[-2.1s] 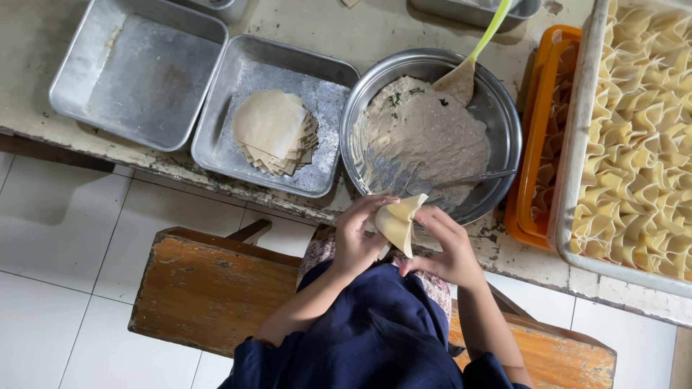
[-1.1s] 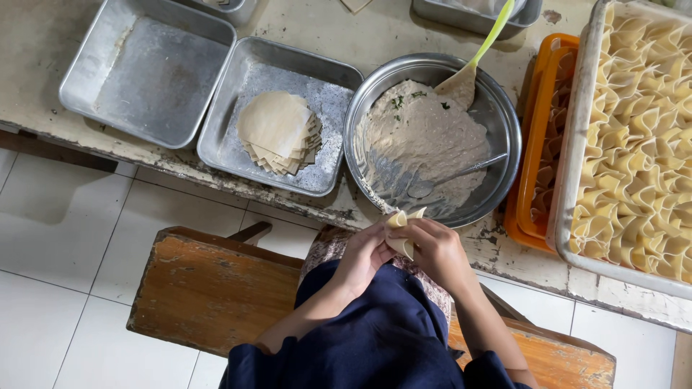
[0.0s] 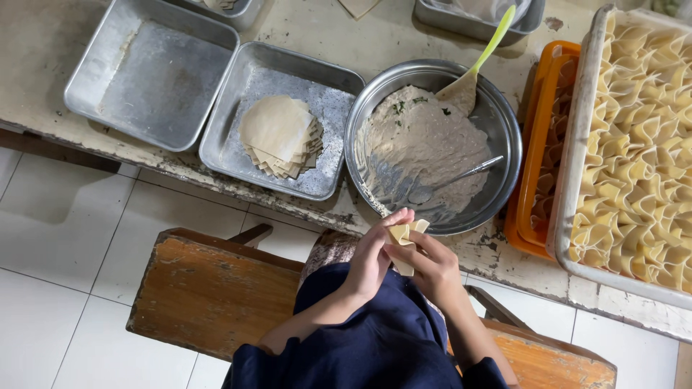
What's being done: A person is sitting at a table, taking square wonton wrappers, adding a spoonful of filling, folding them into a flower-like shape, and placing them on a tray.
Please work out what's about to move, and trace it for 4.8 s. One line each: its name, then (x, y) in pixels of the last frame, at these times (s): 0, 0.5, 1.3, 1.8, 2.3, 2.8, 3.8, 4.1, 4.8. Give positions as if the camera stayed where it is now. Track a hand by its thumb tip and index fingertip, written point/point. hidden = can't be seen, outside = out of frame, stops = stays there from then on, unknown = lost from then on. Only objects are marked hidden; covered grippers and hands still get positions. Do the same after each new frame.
folded yellow wonton: (403, 240) (402, 238) (404, 242) (404, 243) (450, 254) (644, 349) (667, 374) (672, 376) outside
left hand: (385, 228)/(403, 209) (382, 228)/(402, 208) (376, 227)/(398, 208) (373, 227)/(395, 209) (378, 220)/(372, 199) (391, 159)/(393, 156) (660, 195)/(688, 160) (644, 189)/(670, 147) outside
right hand: (393, 256)/(387, 248) (415, 246)/(391, 243) (398, 251)/(395, 246) (397, 252)/(394, 247) (434, 267)/(440, 253) (603, 317)/(641, 336) (641, 348)/(666, 364) (645, 353)/(672, 367) outside

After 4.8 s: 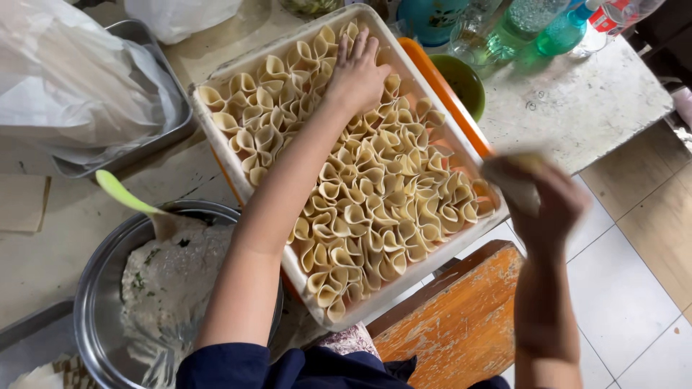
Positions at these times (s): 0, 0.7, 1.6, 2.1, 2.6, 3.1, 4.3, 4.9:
folded yellow wonton: (517, 176) (385, 63) hidden hidden hidden hidden hidden hidden
metal spoon: (227, 309) (227, 309) (227, 309) (227, 309) (227, 309) (227, 309) (262, 276) (240, 295)
left hand: (369, 79)/(385, 81) (373, 71)/(362, 76) (308, 141)/(316, 121) outside (75, 370)/(34, 383) outside outside outside
right hand: (495, 170)/(497, 167) (392, 69)/(384, 75) (448, 72)/(440, 76) (405, 362)/(407, 355) (341, 381)/(332, 371) outside/(301, 380) (272, 237)/(276, 234) (191, 274)/(192, 272)

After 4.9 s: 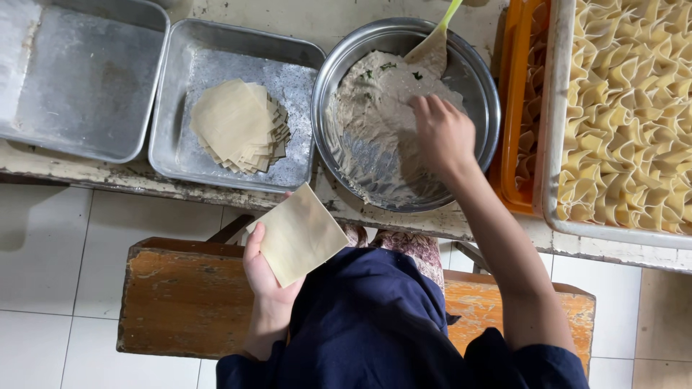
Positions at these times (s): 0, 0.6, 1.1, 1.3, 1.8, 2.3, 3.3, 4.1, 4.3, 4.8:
square wonton wrapper: (297, 234) (281, 230) (289, 217) (299, 200) (359, 197) (352, 184) (392, 220) (417, 209) (419, 212) (420, 221)
metal spoon: (414, 159) (394, 158) (395, 184) (390, 191) (398, 205) (428, 175) (433, 179) stops
left hand: (262, 217)/(284, 197) (237, 229)/(256, 202) (256, 218)/(268, 199) (263, 197)/(279, 176) (327, 183)/(352, 172) (307, 170)/(336, 151) (397, 235)/(407, 215) (404, 221)/(414, 212) (397, 219)/(400, 201) (416, 245)/(408, 201)
right hand: (415, 108)/(416, 107) (422, 166)/(412, 163) (424, 190)/(415, 185) (430, 200)/(416, 198) (432, 207)/(419, 206) (456, 188)/(445, 175) (407, 211)/(412, 208) (428, 215)/(427, 210) (429, 209)/(432, 205) (419, 210)/(426, 207)

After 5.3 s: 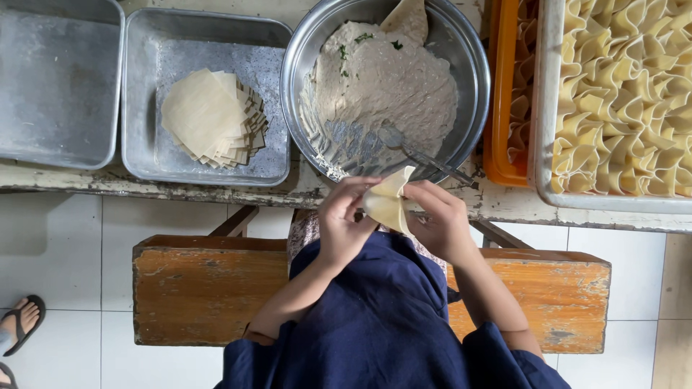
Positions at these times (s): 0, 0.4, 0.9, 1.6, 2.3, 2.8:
square wonton wrapper: (388, 201) (384, 206) (387, 207) (426, 218) (466, 214) outside
left hand: (387, 207)/(382, 184) (369, 204)/(379, 187) (371, 211)/(376, 180) (417, 212)/(421, 188) (444, 202)/(460, 178) (438, 100)/(449, 71)
right hand: (402, 204)/(396, 194) (392, 204)/(375, 193) (384, 210)/(377, 208) (446, 229)/(426, 219) (474, 217)/(455, 219) (654, 267)/(683, 268)

